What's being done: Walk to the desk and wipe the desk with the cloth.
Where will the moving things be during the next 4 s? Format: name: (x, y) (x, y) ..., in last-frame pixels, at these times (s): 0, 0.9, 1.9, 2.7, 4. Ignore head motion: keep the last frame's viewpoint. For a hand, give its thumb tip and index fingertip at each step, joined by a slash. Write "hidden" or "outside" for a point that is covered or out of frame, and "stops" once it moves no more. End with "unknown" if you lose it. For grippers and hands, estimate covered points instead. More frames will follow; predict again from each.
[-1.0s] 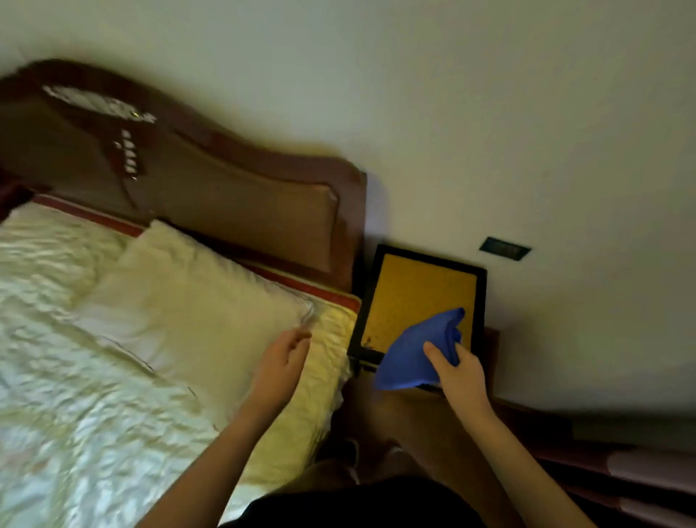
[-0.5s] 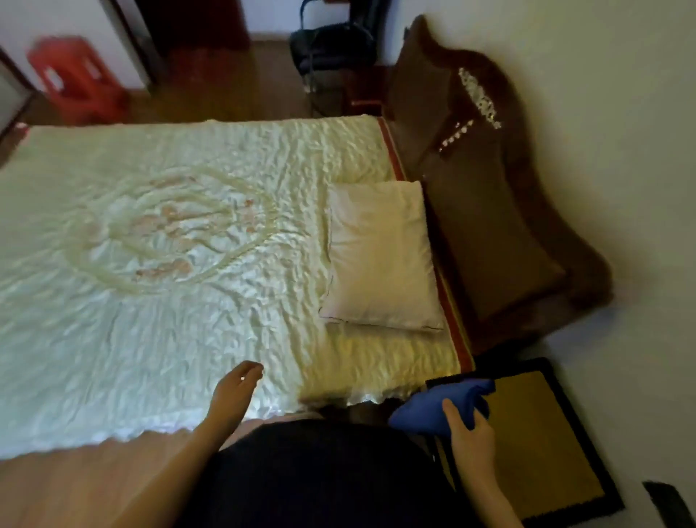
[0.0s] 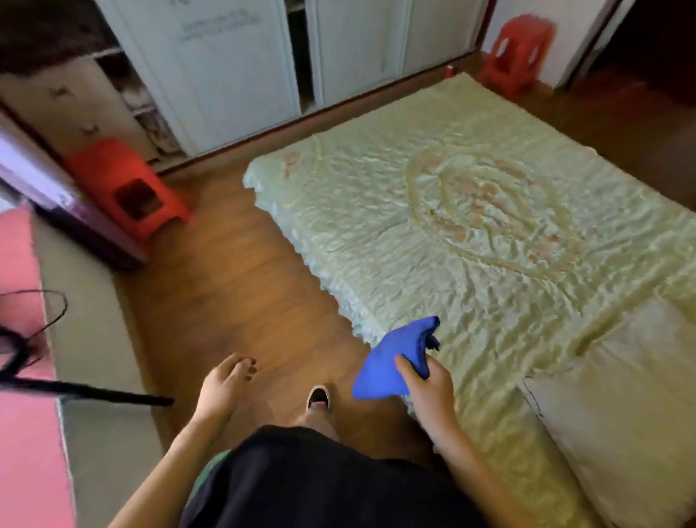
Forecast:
blue cloth: (393, 358) (281, 192) (202, 55) (275, 16) outside
left hand: (246, 364)/(258, 367) (134, 220)/(147, 228) (111, 85)/(117, 84) (208, 21)/(211, 24) outside
right hand: (399, 361)/(403, 378) (283, 184)/(286, 191) (205, 50)/(207, 54) (278, 12)/(281, 17) outside

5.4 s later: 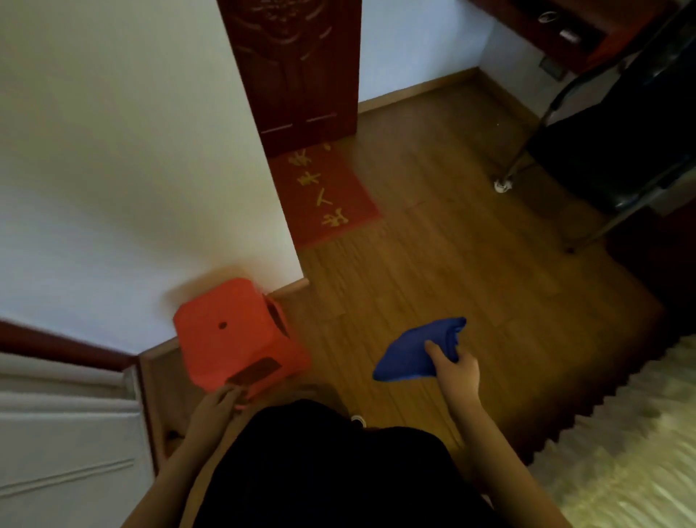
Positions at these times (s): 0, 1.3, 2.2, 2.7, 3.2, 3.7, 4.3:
blue cloth: (416, 351) (545, 103) (601, 38) outside outside (611, 3) outside
left hand: (234, 397)/(246, 400) (430, 96)/(434, 101) (516, 8)/(518, 14) outside outside outside (567, 2)/(570, 0)
right hand: (428, 343)/(430, 350) (556, 97)/(555, 103) (612, 30)/(611, 39) outside outside/(616, 1) (592, 6)/(607, 3) outside

